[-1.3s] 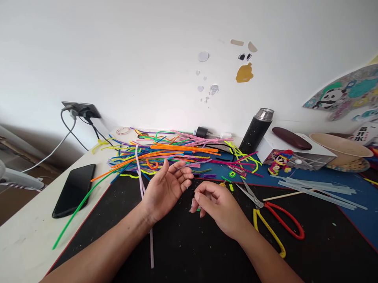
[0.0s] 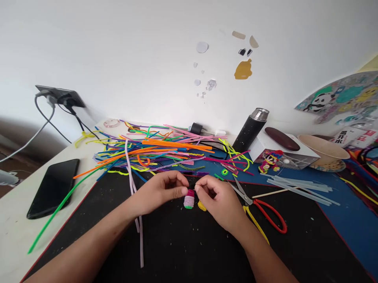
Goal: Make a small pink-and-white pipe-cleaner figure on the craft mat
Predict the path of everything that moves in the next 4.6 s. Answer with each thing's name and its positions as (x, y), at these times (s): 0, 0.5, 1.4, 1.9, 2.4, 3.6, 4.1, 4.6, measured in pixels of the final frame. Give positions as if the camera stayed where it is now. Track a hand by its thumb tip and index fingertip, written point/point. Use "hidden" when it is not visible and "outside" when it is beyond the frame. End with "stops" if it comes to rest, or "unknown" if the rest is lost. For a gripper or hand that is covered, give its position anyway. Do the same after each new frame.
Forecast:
short black pipe-cleaner piece: (192, 186) (189, 193) (178, 215) stops
left hand: (190, 189)/(188, 189) (187, 204)/(190, 192) (162, 151)/(174, 157) (174, 173)/(174, 156) (177, 167)/(179, 167) (173, 214)/(177, 218) (175, 216)/(180, 215) (175, 214)/(178, 218)
right hand: (197, 187)/(197, 195) (192, 194)/(192, 200) (186, 211)/(186, 219) (184, 202)/(183, 210) (194, 184)/(194, 192) (197, 180)/(198, 195) (196, 181)/(198, 196) (194, 183)/(196, 198)

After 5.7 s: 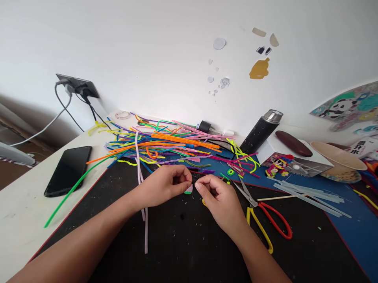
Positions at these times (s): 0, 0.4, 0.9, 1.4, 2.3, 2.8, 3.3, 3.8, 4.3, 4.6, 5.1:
short black pipe-cleaner piece: (193, 183) (193, 186) (195, 185) (196, 185) (186, 168) (187, 168) (185, 164) (182, 162) (160, 142) (168, 145) (171, 148)
left hand: (192, 184)/(189, 187) (192, 187)/(190, 189) (196, 188)/(194, 187) (195, 186)/(194, 188) (188, 167)/(184, 171) (189, 168)/(184, 173) (185, 164)/(181, 169) (182, 160)/(178, 164) (161, 140)/(158, 145) (167, 145)/(165, 149) (172, 148)/(168, 153)
right hand: (197, 183)/(196, 189) (197, 185)/(195, 192) (198, 185)/(199, 191) (198, 184)/(199, 191) (234, 162)/(231, 169) (255, 181)/(250, 188) (219, 202)/(216, 197) (260, 167)/(255, 173) (242, 167)/(240, 174) (239, 165)/(236, 168) (235, 168)/(234, 168)

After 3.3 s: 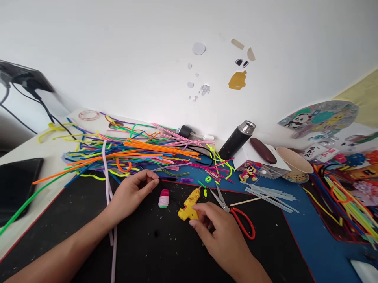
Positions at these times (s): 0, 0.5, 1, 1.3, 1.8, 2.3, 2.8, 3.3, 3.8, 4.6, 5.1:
pink lighter: (213, 175) (213, 175) (213, 175) (213, 175) (212, 172) (211, 183) (181, 190) (175, 181) (179, 187) stops
short black pipe-cleaner piece: (160, 179) (157, 177) (131, 157) (140, 160) (145, 164) (154, 173) (166, 190) (165, 184) (168, 190) stops
left hand: (160, 179)/(157, 183) (156, 175)/(153, 179) (132, 156)/(129, 159) (139, 160)/(137, 163) (145, 164)/(142, 168) (153, 172)/(152, 176) (167, 189)/(163, 192) (164, 185)/(161, 190) (167, 192)/(166, 195) stops
right hand: (193, 217)/(191, 211) (231, 181)/(228, 184) (216, 182)/(214, 186) (215, 174)/(214, 175) (212, 175)/(212, 174) (209, 174)/(208, 186) (181, 179)/(178, 188) (170, 177)/(172, 183) (170, 187)/(173, 194) (171, 187)/(175, 193) (169, 188)/(172, 195)

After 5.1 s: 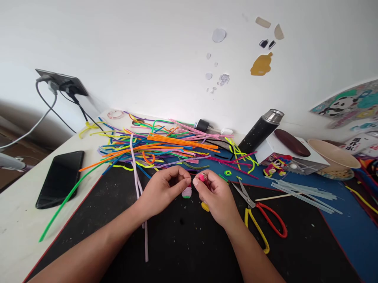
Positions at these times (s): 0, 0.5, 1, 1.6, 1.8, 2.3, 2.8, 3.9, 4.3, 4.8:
pink lighter: (203, 178) (202, 179) (197, 186) (195, 188) (194, 187) (193, 186) (193, 186) (201, 184) (207, 182) (206, 183)
short black pipe-cleaner piece: (193, 180) (187, 171) (187, 173) (189, 176) stops
left hand: (192, 179)/(188, 184) (187, 170)/(183, 176) (187, 170)/(183, 177) (191, 173)/(185, 180) (191, 173)/(185, 180) (191, 174)/(186, 181) (190, 176)/(187, 183) (189, 174)/(185, 180) (188, 174)/(182, 179) (191, 177)/(184, 184)
right hand: (194, 177)/(196, 184) (195, 176)/(191, 184) (186, 184)/(197, 200) (185, 186)/(193, 202) (186, 186)/(194, 200) (183, 185)/(189, 200) (185, 184)/(191, 200) (191, 181)/(199, 198) (195, 179)/(195, 185) (193, 182)/(191, 180)

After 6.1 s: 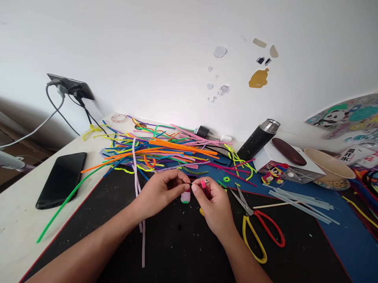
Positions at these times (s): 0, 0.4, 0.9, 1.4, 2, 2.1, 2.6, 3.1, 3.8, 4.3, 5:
pink lighter: (206, 186) (204, 186) (199, 191) (194, 195) (192, 192) (192, 192) (195, 190) (200, 188) (204, 186) (206, 184) (203, 186)
short black pipe-cleaner piece: (191, 185) (189, 181) (188, 178) (190, 182) (189, 183) (189, 183) (190, 183) (189, 181) (191, 187) stops
left hand: (191, 185)/(188, 187) (190, 180)/(185, 185) (188, 176)/(181, 182) (190, 180)/(183, 185) (191, 184)/(184, 190) (191, 184)/(184, 190) (191, 184)/(183, 190) (190, 181)/(182, 186) (195, 186)/(187, 191) (196, 189)/(189, 185) (195, 184)/(188, 187)
right hand: (194, 184)/(193, 188) (192, 185)/(192, 190) (188, 188)/(195, 203) (184, 192)/(193, 207) (183, 192)/(185, 205) (183, 191)/(185, 205) (187, 189)/(193, 204) (191, 187)/(193, 199) (193, 184)/(193, 191) (195, 183)/(195, 189) (192, 186)/(193, 193)

